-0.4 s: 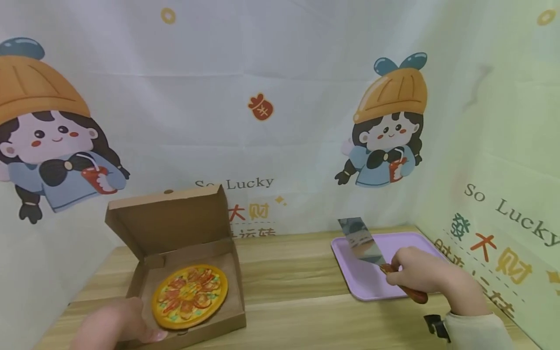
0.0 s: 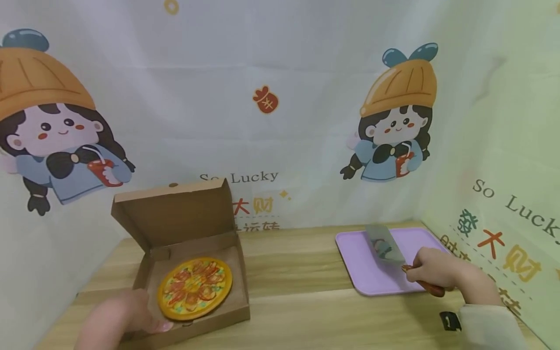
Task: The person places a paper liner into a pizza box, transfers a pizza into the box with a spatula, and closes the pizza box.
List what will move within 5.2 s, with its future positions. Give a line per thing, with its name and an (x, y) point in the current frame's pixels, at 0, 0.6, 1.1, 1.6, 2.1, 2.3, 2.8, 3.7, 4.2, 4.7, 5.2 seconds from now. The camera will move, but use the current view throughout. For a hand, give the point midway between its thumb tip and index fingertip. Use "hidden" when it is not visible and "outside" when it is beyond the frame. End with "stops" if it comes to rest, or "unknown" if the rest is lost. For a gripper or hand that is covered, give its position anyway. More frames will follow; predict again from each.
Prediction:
cardboard pizza box: (187, 262) (187, 262) (187, 262) (187, 262) (196, 261) (203, 260) (232, 259) (272, 259) (283, 271) (285, 274) (285, 276)
round toy pizza: (195, 288) (195, 288) (195, 288) (195, 288) (201, 287) (208, 287) (236, 286) (275, 286) (283, 299) (289, 304) (290, 316)
left hand: (160, 305) (161, 306) (161, 302) (160, 305) (167, 304) (174, 303) (204, 294) (238, 307) (246, 323) (239, 322) (220, 211)

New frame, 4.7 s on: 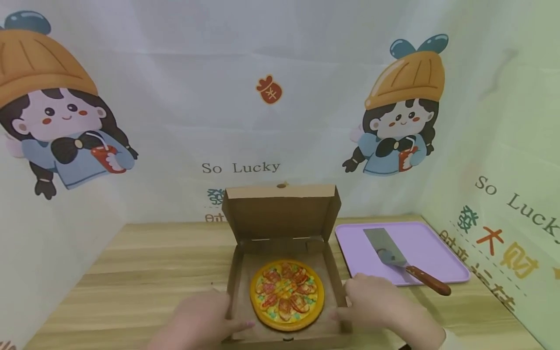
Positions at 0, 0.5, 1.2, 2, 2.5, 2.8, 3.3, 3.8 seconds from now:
cardboard pizza box: (284, 264) (284, 266) (286, 268) (286, 288) stops
round toy pizza: (287, 295) (288, 307) stops
left hand: (238, 309) (222, 201) (230, 193) (231, 251) (231, 265) (230, 277) (229, 293) (232, 302)
right hand: (328, 296) (329, 203) (328, 204) (332, 243) (330, 256) (329, 265) (327, 277) (325, 290)

